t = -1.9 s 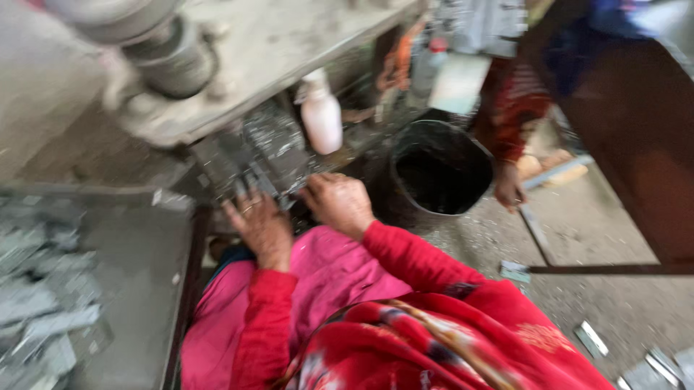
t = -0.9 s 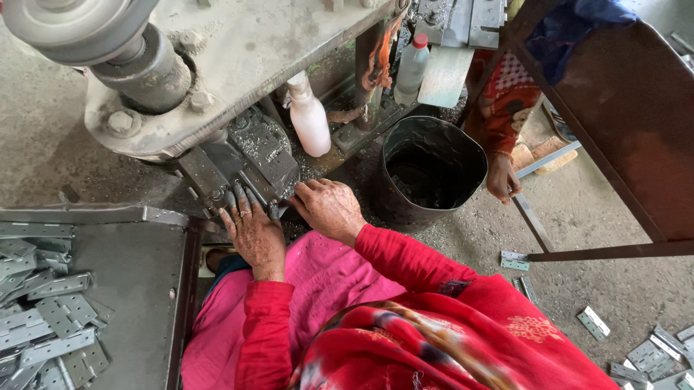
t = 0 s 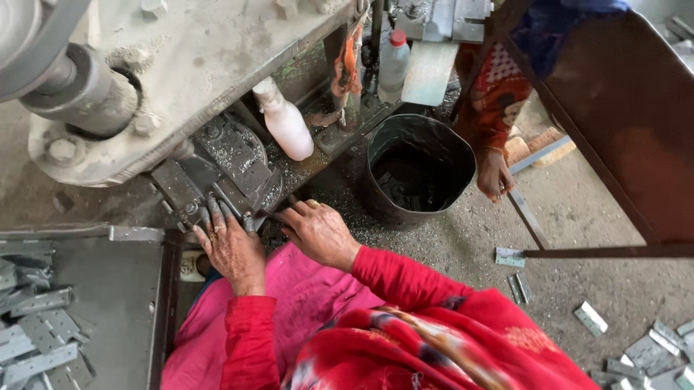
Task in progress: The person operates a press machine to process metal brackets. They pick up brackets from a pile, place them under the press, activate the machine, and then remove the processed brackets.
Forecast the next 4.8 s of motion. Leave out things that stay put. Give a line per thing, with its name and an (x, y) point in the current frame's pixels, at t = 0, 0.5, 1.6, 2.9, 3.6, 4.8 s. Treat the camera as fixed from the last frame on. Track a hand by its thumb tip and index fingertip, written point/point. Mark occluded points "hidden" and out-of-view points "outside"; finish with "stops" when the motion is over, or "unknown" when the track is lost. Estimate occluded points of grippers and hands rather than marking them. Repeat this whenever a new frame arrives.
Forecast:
right hand: (285, 232)/(281, 214) (281, 233)/(278, 226) (284, 223)/(279, 218) (280, 224)/(295, 216) stops

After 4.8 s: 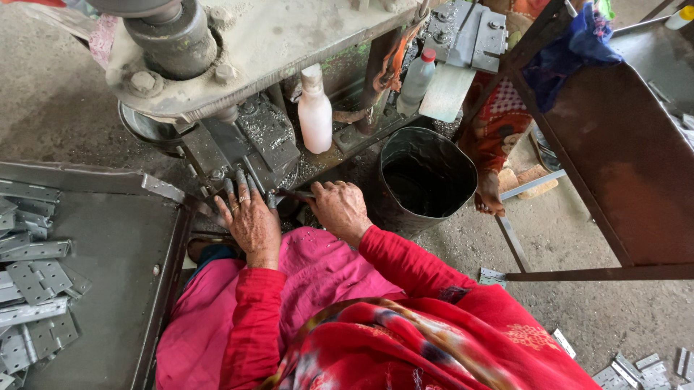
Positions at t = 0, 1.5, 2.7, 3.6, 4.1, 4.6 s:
bent metal lever handle: (301, 196) (315, 216) (316, 220) (286, 222) (304, 200) (309, 190)
steel hinge bracket: (247, 177) (225, 170) (215, 158) (163, 269) (112, 270) (125, 282)
left hand: (267, 199)/(245, 176) (260, 180)/(232, 171) (244, 176)/(233, 166) (178, 273)/(167, 271) (106, 261)/(61, 291) (127, 268)/(109, 272)
right hand: (308, 200)/(319, 195) (323, 233)/(338, 218) (321, 229)/(338, 219) (298, 212)/(303, 206) (314, 196)/(323, 194) (317, 186)/(327, 185)

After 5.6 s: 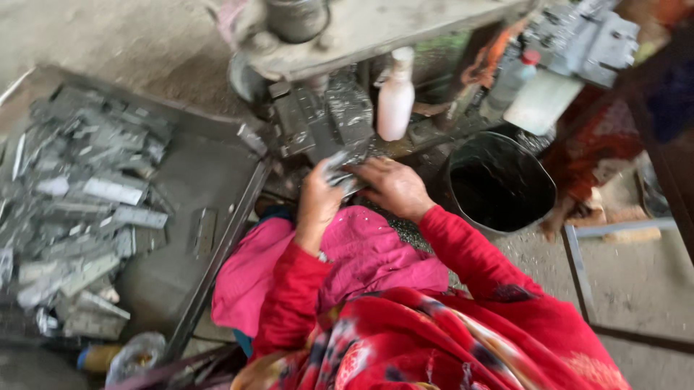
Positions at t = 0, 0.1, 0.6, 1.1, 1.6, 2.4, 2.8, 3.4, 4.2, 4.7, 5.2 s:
bent metal lever handle: hidden hidden (367, 185) (360, 181) (346, 177) (361, 191) (358, 183) (366, 197) (357, 186) stops
steel hinge bracket: (339, 171) (342, 174) (348, 185) (327, 154) (308, 141) (297, 118) (299, 120) (289, 109) (296, 131) (322, 160) (311, 140)
left hand: (351, 183)/(345, 157) (347, 176)/(338, 156) (349, 188)/(346, 178) (324, 154)/(321, 143) (329, 158)/(310, 143) (315, 143)/(306, 134) (315, 142)/(307, 129) (309, 131)/(299, 114) (322, 159)/(305, 135) (320, 169)/(324, 159) (324, 153)/(309, 129)
right hand: (359, 200)/(348, 165) (357, 198)/(350, 163) (364, 189)/(356, 164) (362, 165)/(369, 147) (352, 178)/(364, 168) (359, 196)/(381, 200) (364, 198)/(384, 197) (367, 207)/(383, 206) (363, 178)/(372, 168) (361, 168)/(374, 166) (363, 172)/(373, 170)

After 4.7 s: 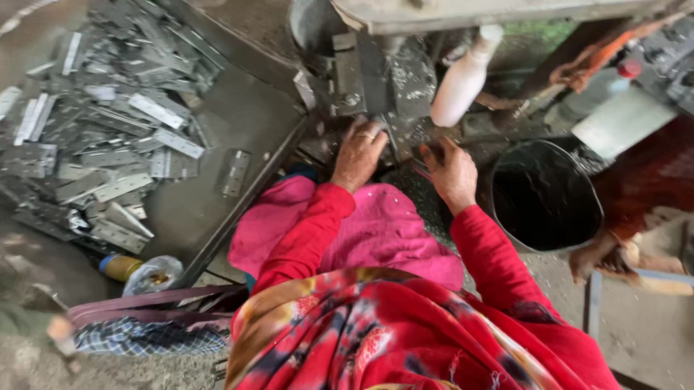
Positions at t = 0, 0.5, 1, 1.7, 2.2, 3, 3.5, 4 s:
steel hinge bracket: (382, 130) (376, 107) (385, 101) (377, 103) (380, 103) (371, 93) (380, 90) (370, 82)
left hand: (377, 139)/(383, 130) (385, 124)/(376, 95) (404, 125)/(380, 102) (377, 127)/(372, 105) (379, 130)/(377, 118) (371, 100)/(360, 96) (390, 124)/(391, 99) (384, 105)/(370, 86)
right hand: (421, 148)/(434, 149) (422, 152)/(432, 153) (418, 150)/(430, 151) (415, 158)/(424, 155) (411, 156)/(422, 153) (415, 161)/(425, 161) (414, 163)/(424, 163) (412, 179)/(431, 183)

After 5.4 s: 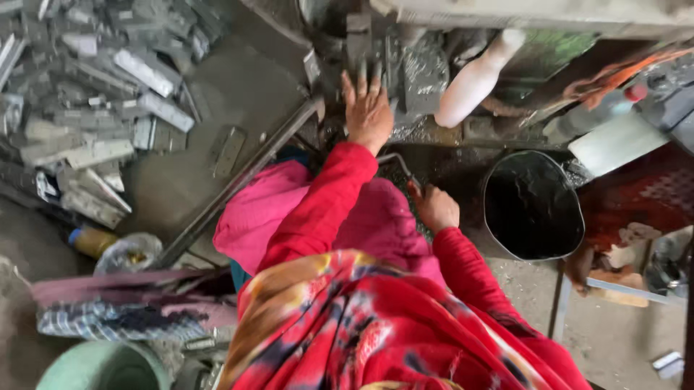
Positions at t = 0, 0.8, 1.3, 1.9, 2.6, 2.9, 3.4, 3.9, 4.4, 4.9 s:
bent metal lever handle: (410, 179) (439, 165) (440, 167) (447, 157) (445, 169) (440, 175) (437, 170) (430, 172) (429, 174) (422, 168)
steel hinge bracket: (380, 63) (286, 119) (241, 139) (224, 135) (262, 132) (400, 92) (411, 119) (404, 96) (401, 100) (391, 83)
left hand: (386, 99)/(384, 75) (299, 138)/(291, 130) (246, 149)/(219, 140) (232, 156)/(206, 142) (260, 132)/(250, 130) (394, 110)/(382, 110) (412, 146)/(417, 124) (407, 129)/(403, 101) (402, 128)/(400, 100) (402, 112)/(391, 102)
right hand: (410, 182)/(426, 194) (440, 181)/(450, 179) (443, 177)/(450, 180) (446, 174)/(452, 178) (451, 177)/(460, 175) (437, 182)/(451, 184) (439, 181)/(451, 186) (425, 190)/(443, 183) (424, 189)/(440, 183) (421, 185)/(439, 182)

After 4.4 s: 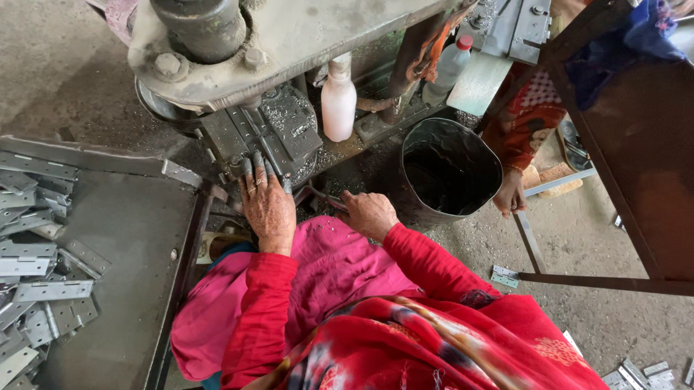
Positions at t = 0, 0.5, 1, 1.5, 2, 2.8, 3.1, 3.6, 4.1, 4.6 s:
bent metal lever handle: (334, 202) (326, 198) (342, 208) (340, 201) (337, 207) (320, 197) stops
steel hinge bracket: (264, 160) (248, 149) (249, 140) (245, 127) (244, 127) (261, 200) (247, 179) (276, 174) (267, 167) (114, 259)
left hand: (281, 182)/(263, 160) (273, 167)/(260, 163) (275, 160)/(257, 145) (267, 153)/(257, 143) (265, 151)/(259, 139) (274, 209)/(268, 202) (260, 173)/(244, 176) (281, 187)/(266, 176) (279, 189)/(271, 160) (146, 250)/(117, 249)
right hand: (337, 217)/(349, 203) (333, 215)/(349, 201) (344, 216)/(361, 210) (343, 213)/(360, 212) (340, 217)/(361, 216) (321, 208)/(333, 189) (327, 207)/(334, 185) (328, 207)/(336, 189) stops

